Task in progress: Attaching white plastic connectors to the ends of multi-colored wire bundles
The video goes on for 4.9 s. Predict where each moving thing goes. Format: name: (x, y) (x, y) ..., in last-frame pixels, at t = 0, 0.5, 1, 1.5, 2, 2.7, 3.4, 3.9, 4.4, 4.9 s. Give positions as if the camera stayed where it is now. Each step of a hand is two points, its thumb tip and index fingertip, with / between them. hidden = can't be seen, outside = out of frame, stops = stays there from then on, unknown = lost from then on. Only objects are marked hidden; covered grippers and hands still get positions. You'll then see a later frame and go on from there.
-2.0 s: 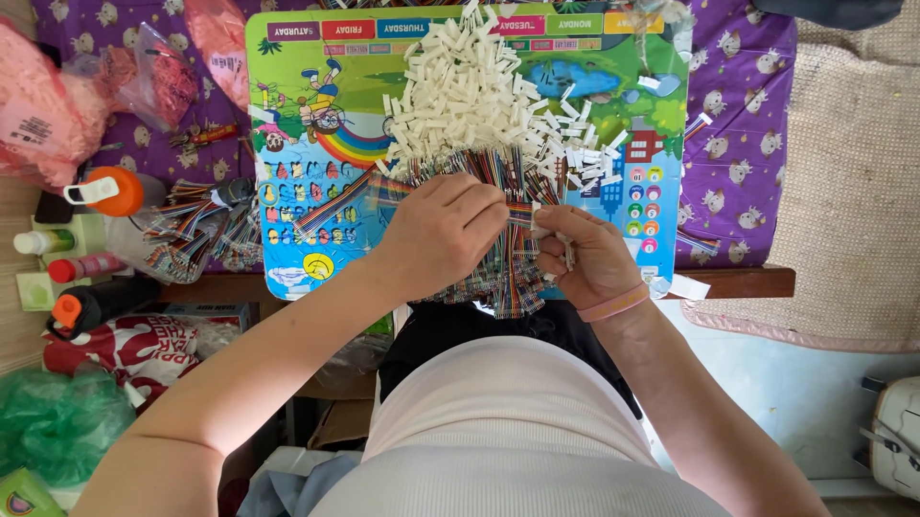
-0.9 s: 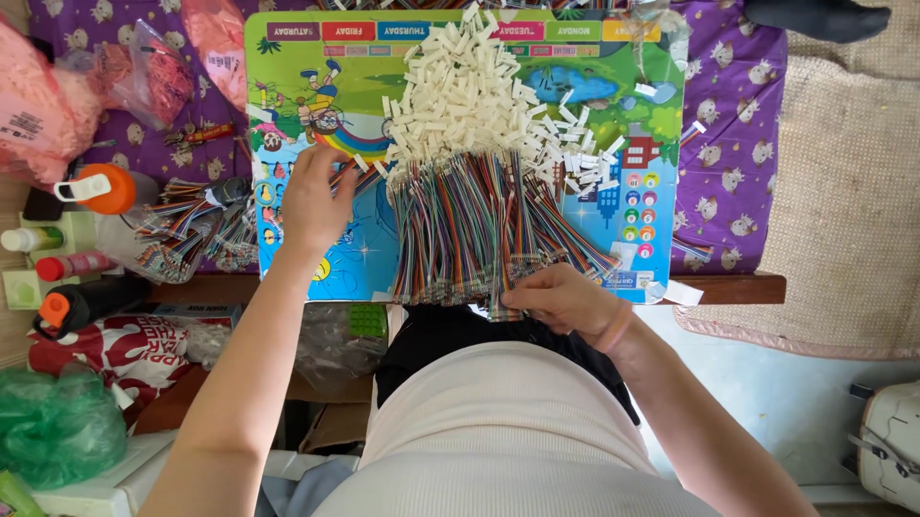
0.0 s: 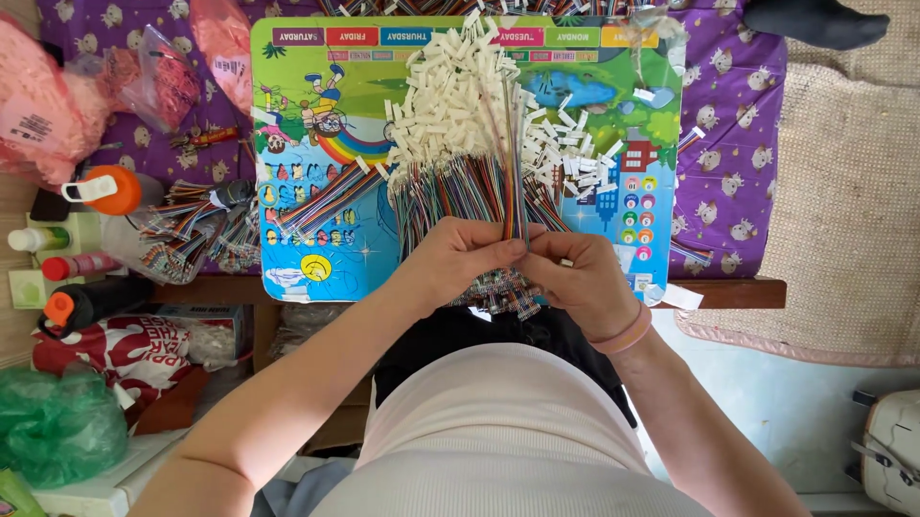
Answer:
multi-colored wire bundle: (513, 201) (502, 214) (503, 261) (496, 272) (493, 263) (493, 261) (494, 272) (490, 277) (485, 275) (482, 254)
left hand: (527, 245)/(537, 251) (512, 174)/(524, 184) (544, 222)/(547, 237) (540, 239)/(541, 253) (533, 233)/(537, 243) (532, 233)/(539, 238) (535, 238)/(541, 243) (532, 242)/(540, 245) (528, 241)/(532, 247) (520, 221)/(530, 228)
right hand: (522, 259)/(517, 268) (525, 273)/(533, 288) (553, 198)/(540, 200) (547, 214)/(541, 212) (548, 205)/(537, 205) (548, 201)/(537, 207) (549, 192)/(530, 213) (539, 196)/(529, 216) (540, 193)/(518, 223) (579, 198)/(547, 183)

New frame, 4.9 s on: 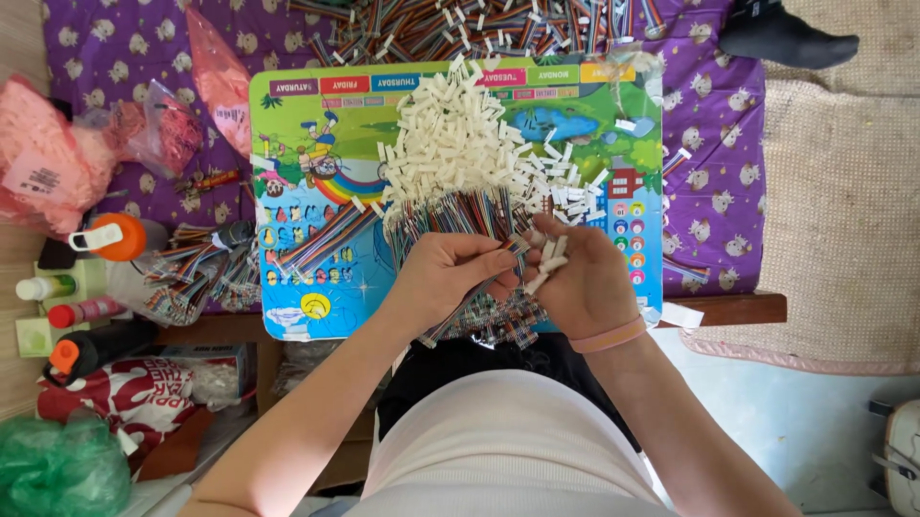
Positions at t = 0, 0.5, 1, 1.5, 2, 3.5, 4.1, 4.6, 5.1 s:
multi-colored wire bundle: (473, 292) (496, 305) (451, 289) (440, 287) (441, 286) (444, 285) (443, 293) (450, 291) (450, 294)
white plastic connector: (552, 263) (553, 258) (515, 260) (525, 267) (525, 269) (520, 263) (519, 280) (526, 276) (529, 273)
handful of white plastic connectors: (543, 269) (544, 241) (546, 277) (551, 287) (554, 292) (558, 265) (560, 269) (562, 272) (561, 277)
left hand: (508, 258)/(519, 263) (524, 278)/(534, 277) (510, 278)/(517, 282) (505, 284)/(507, 289) (506, 283)/(506, 289) (507, 275)/(510, 290) (489, 278)/(497, 292) (491, 267)/(502, 274) (496, 267)/(506, 280)
right hand: (565, 231)/(534, 217) (547, 235)/(534, 212) (520, 269)/(505, 254) (540, 269)/(524, 253) (538, 272)/(523, 260) (522, 268)/(518, 262) (521, 286)/(517, 276) (530, 277)/(522, 273) (532, 275)/(524, 270)

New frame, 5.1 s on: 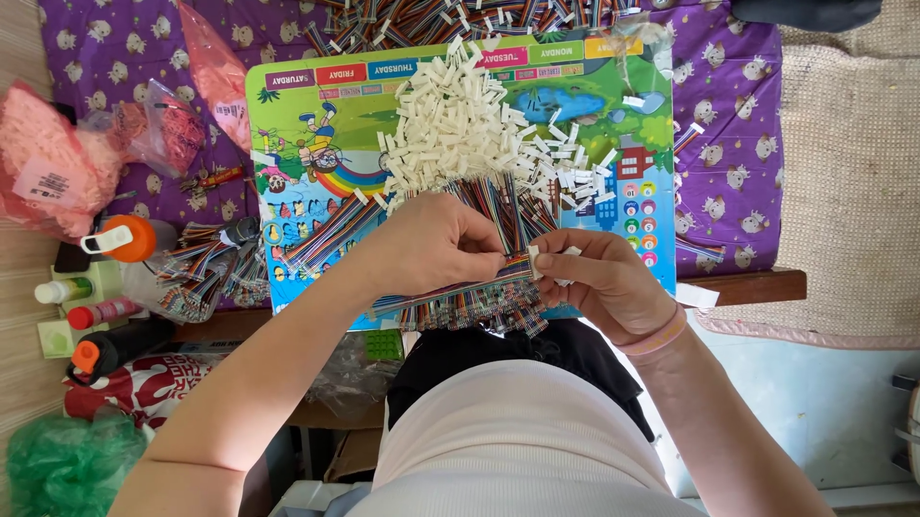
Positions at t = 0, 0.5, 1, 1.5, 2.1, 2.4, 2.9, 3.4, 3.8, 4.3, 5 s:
multi-colored wire bundle: (454, 286) (461, 274) (456, 278) (452, 283) (449, 264) (454, 264) (458, 265) (456, 262) (456, 265) (455, 272) (332, 220)
white plastic connector: (535, 261) (536, 254) (531, 263) (528, 271) (529, 262) (531, 264) (534, 266) (536, 262) (536, 260) (531, 254) (379, 174)
left hand: (500, 257)/(510, 270) (503, 238)/(506, 260) (501, 260)/(506, 281) (510, 266)/(509, 290) (511, 245)/(501, 267) (506, 256)/(498, 274) (510, 253)/(504, 268) (512, 251)/(511, 262) (511, 262)/(504, 279) (510, 260)/(510, 278) (381, 194)/(382, 191)
right hand: (538, 263)/(530, 258) (535, 257)/(529, 255) (529, 265)/(528, 264) (529, 271)/(527, 268) (527, 267)/(525, 265) (532, 271)/(529, 268) (535, 273)/(533, 270) (532, 268)/(531, 267) (535, 264)/(531, 263) (532, 259)/(529, 259) (542, 249)/(548, 259)

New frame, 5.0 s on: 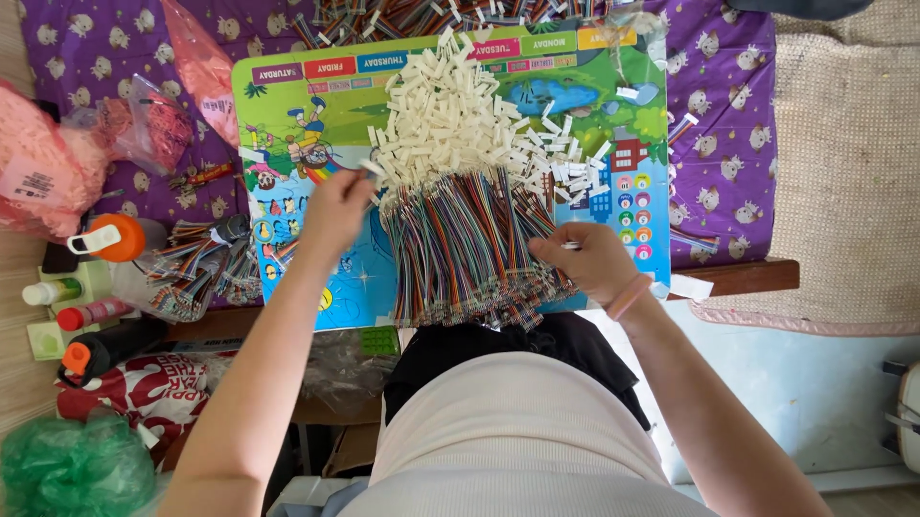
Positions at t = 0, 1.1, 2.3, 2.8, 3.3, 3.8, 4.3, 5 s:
multi-colored wire bundle: (325, 215) (339, 232) stops
multi-colored wire bundle: (535, 230) (521, 203) (489, 274) (486, 283) (489, 286) (482, 284) (473, 276) (461, 290)
white plastic connector: (372, 168) (367, 191) stops
white plastic connector: hidden hidden hidden hidden hidden hidden (548, 223) (525, 254)
left hand: (375, 188)/(376, 185) (527, 228)/(535, 228) (536, 225)/(538, 235) (532, 235)/(537, 244) (534, 241)/(538, 248) (527, 242)/(536, 248) (517, 237)/(524, 245) (527, 272)/(534, 275)
right hand: (539, 243)/(546, 252) (529, 269)/(542, 297) (542, 192)/(526, 202) (537, 203)/(525, 210) (534, 203)/(524, 216) (534, 206)/(527, 222) (554, 231)/(530, 204) (535, 262)/(520, 248)

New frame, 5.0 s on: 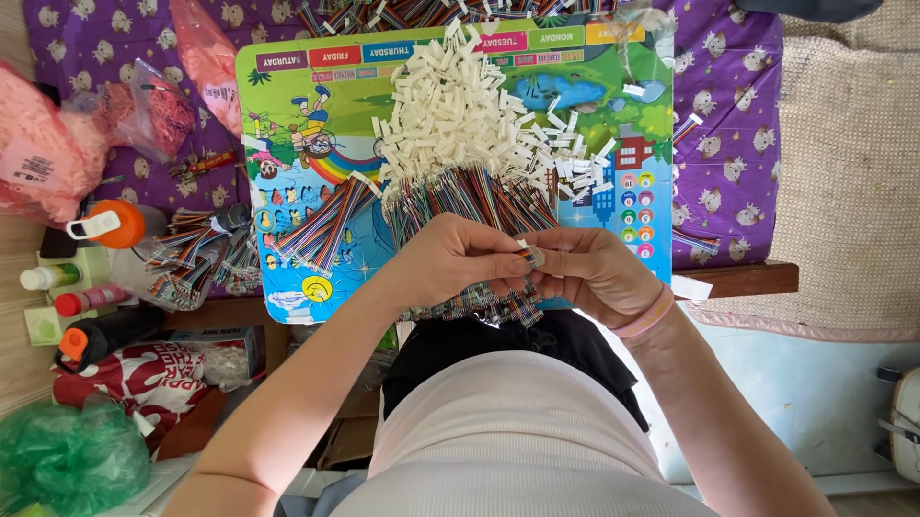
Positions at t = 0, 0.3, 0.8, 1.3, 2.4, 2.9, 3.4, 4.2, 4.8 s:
multi-colored wire bundle: (460, 284) (450, 287) (449, 283) (450, 278) (450, 278) (452, 271) (446, 262) (335, 223) (324, 223)
white plastic connector: (525, 250) (530, 257) (533, 260) (533, 262) (531, 254) (533, 254) (522, 246) (357, 178) (361, 185)
left hand: (527, 268)/(533, 271) (517, 276)/(519, 280) (519, 278)/(517, 282) (515, 277)/(515, 279) (515, 275)/(515, 278) (510, 270)/(512, 281) (503, 254)/(503, 275) (348, 189)/(350, 191) (499, 253)/(492, 279)
right hand: (534, 258)/(519, 244) (544, 259)/(527, 247) (546, 261)/(527, 248) (548, 264)/(528, 249) (536, 260)/(528, 255) (531, 260)/(527, 254) (521, 252)/(518, 247) (488, 258)/(504, 264) (523, 258)/(518, 275)

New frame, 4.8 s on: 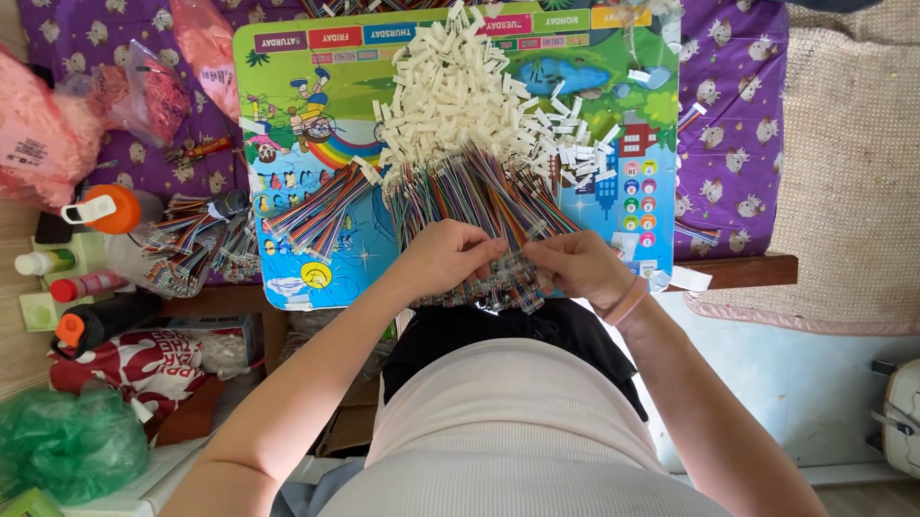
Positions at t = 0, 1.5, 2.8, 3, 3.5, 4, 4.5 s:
multi-colored wire bundle: (510, 218) (527, 172) (500, 254) (498, 262) (497, 271) (485, 264) (467, 279)
left hand: (505, 240)/(497, 266) (530, 207)/(531, 220) (539, 203)/(546, 212) (537, 215)/(545, 221) (536, 221)/(545, 224) (529, 222)/(535, 226) (526, 253)/(532, 252)
right hand: (528, 246)/(522, 264) (547, 246)/(538, 273) (558, 179)/(540, 185) (548, 185)/(537, 190) (545, 196)/(534, 196) (534, 198)/(532, 198) (558, 225)/(543, 202)

